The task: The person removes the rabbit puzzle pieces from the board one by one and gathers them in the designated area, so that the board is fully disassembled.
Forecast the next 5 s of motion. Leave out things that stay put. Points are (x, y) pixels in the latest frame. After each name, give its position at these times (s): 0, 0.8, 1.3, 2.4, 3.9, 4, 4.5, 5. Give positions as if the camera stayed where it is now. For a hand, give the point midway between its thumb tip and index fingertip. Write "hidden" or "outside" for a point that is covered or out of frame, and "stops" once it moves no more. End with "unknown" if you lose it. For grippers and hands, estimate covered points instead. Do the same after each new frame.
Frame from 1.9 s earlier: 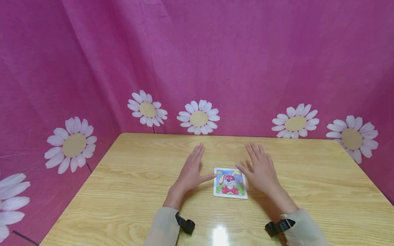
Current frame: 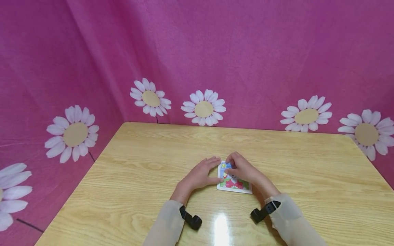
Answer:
blue corner puzzle piece with yellow-green figure: (224, 166) (225, 166) (227, 166) (251, 167) (259, 169) (259, 169) (259, 169) hidden
right hand: (227, 164) (228, 163) (231, 162) (254, 164) (262, 165) (262, 165) (261, 165) (246, 164)

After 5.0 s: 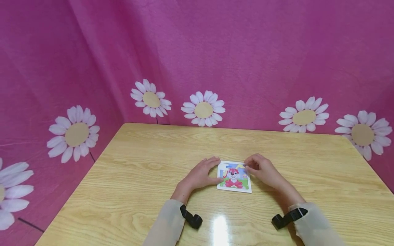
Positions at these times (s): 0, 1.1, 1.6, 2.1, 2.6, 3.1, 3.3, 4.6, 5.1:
right hand: (245, 164) (236, 165) stops

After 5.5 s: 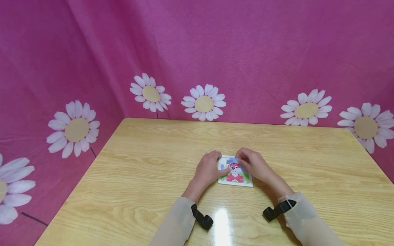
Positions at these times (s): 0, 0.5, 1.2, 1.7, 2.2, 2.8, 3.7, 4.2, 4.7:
blue and red edge puzzle piece: (233, 161) (238, 160) (254, 162) (265, 163) (271, 163) (274, 163) stops
right hand: (237, 158) (243, 157) (258, 158) (269, 159) (276, 159) (279, 159) (276, 158) (255, 161) (244, 161)

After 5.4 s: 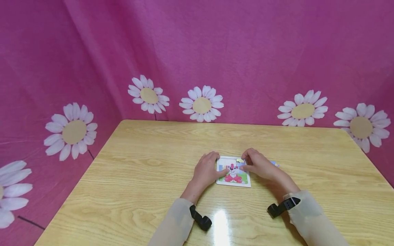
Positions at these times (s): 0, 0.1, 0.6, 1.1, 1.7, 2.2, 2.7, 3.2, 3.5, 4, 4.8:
blue corner puzzle piece with pale yellow patch: (241, 163) (241, 162) (241, 163) (241, 163) (250, 162) (263, 163) (275, 164) (283, 165) (286, 165) stops
right hand: (242, 161) (242, 161) (243, 160) (244, 159) (254, 159) (265, 160) (277, 160) (285, 161) stops

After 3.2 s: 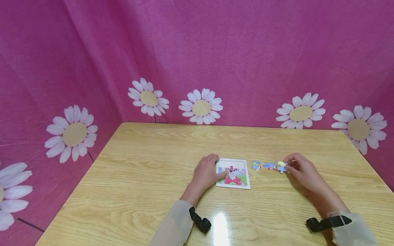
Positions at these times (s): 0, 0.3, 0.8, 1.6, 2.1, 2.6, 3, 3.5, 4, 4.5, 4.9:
right hand: (284, 163) (287, 163) (288, 163) (285, 163) (284, 162) (265, 162) (248, 163) (229, 169) stops

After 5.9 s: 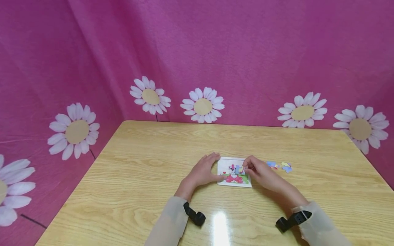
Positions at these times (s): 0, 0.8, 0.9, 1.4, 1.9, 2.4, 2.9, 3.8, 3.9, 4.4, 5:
edge puzzle piece with rabbit ear: (241, 171) (258, 172) (259, 172) (260, 175) (260, 175) (260, 176) hidden hidden hidden hidden hidden
right hand: (245, 167) (261, 169) (263, 169) (264, 170) (263, 171) (261, 170) (243, 169) (234, 167) (234, 167) (235, 166) (236, 164)

